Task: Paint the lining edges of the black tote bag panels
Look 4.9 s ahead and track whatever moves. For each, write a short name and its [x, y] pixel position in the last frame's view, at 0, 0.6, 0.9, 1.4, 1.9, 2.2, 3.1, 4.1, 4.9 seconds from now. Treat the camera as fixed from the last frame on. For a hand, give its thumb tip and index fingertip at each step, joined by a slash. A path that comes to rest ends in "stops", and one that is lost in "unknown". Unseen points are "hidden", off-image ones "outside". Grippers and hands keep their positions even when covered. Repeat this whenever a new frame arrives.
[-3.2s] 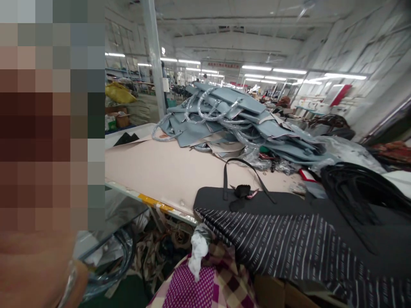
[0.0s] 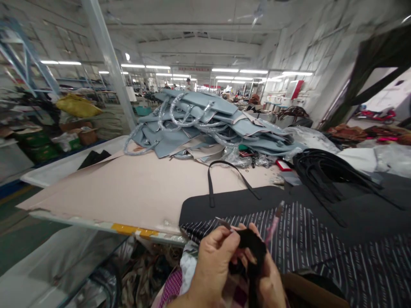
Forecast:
pink brush tool bunched with a black rag: [252, 244] [278, 264] [317, 277] [280, 235] [258, 216] [248, 222] [245, 226] [247, 227] [251, 230]
black tote panel with striped lining: [234, 218] [234, 218] [234, 218] [220, 236] [217, 229] [219, 223] [221, 219] stops
left hand: [243, 235]/[243, 240] [229, 259]/[230, 273] [227, 247]/[227, 260] [185, 252]/[182, 248] [183, 229]/[180, 225] [193, 220]/[192, 217] [211, 214]/[210, 213] [212, 220]/[214, 220] [212, 222]/[214, 220]
right hand: [265, 272]/[253, 232] [266, 254]/[263, 255] [299, 270]/[298, 273] [265, 229]/[267, 236] [242, 214]/[246, 224] [237, 220]/[243, 230] [235, 223]/[236, 233] [236, 224]/[240, 234] [238, 227]/[241, 236]

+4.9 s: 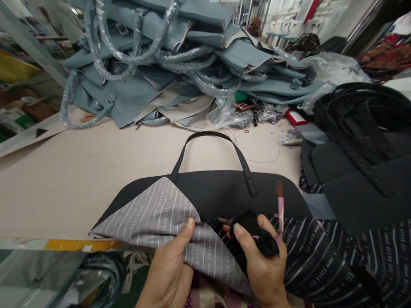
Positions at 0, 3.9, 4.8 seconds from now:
pink brush tool bunched with a black rag: [257, 231] [254, 218] [249, 234]
black tote panel with striped lining: [209, 227] [75, 205] [75, 205]
black tote panel with striped lining: [372, 218] hidden [213, 228]
right hand: [237, 225]/[241, 236] [240, 215]/[242, 218] [234, 230]/[244, 243]

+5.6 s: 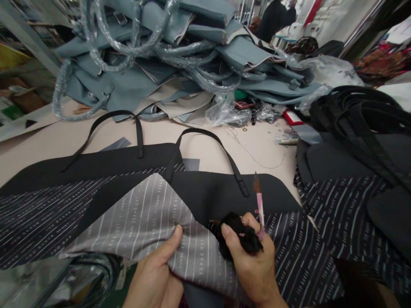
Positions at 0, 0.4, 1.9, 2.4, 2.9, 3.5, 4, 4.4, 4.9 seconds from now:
pink brush tool bunched with a black rag: [241, 231] [254, 231] outside outside [342, 206] [258, 241] [259, 241] [257, 241] [253, 243]
black tote panel with striped lining: [202, 227] [204, 227] [75, 184] stops
black tote panel with striped lining: [395, 227] [395, 227] outside outside [190, 276] [204, 235] stops
right hand: [226, 225]/[237, 243] [235, 226]/[243, 238] [409, 140]/[401, 143] outside [302, 197]/[285, 186] [244, 235]/[255, 252] [242, 233]/[256, 255] [241, 233]/[255, 254] [234, 233]/[246, 254]

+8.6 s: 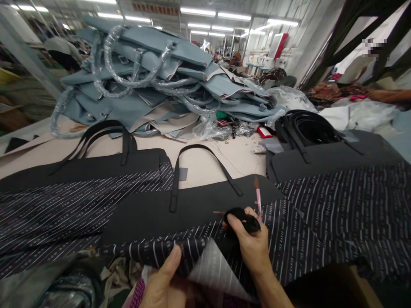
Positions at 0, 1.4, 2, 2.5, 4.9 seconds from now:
pink brush tool bunched with a black rag: [243, 219] [246, 224] [240, 226] [252, 224] [350, 135]
black tote panel with striped lining: [205, 235] [210, 209] [209, 209] [210, 213] [130, 172]
black tote panel with striped lining: [344, 192] [344, 192] [344, 192] [344, 192] [294, 193]
left hand: [186, 239]/[184, 227] [197, 224]/[202, 220] [198, 228]/[204, 225] [197, 227]/[201, 220] unknown
right hand: [230, 215]/[237, 226] [233, 218]/[237, 230] [229, 219]/[234, 231] [236, 219]/[241, 229] [329, 132]/[322, 129]

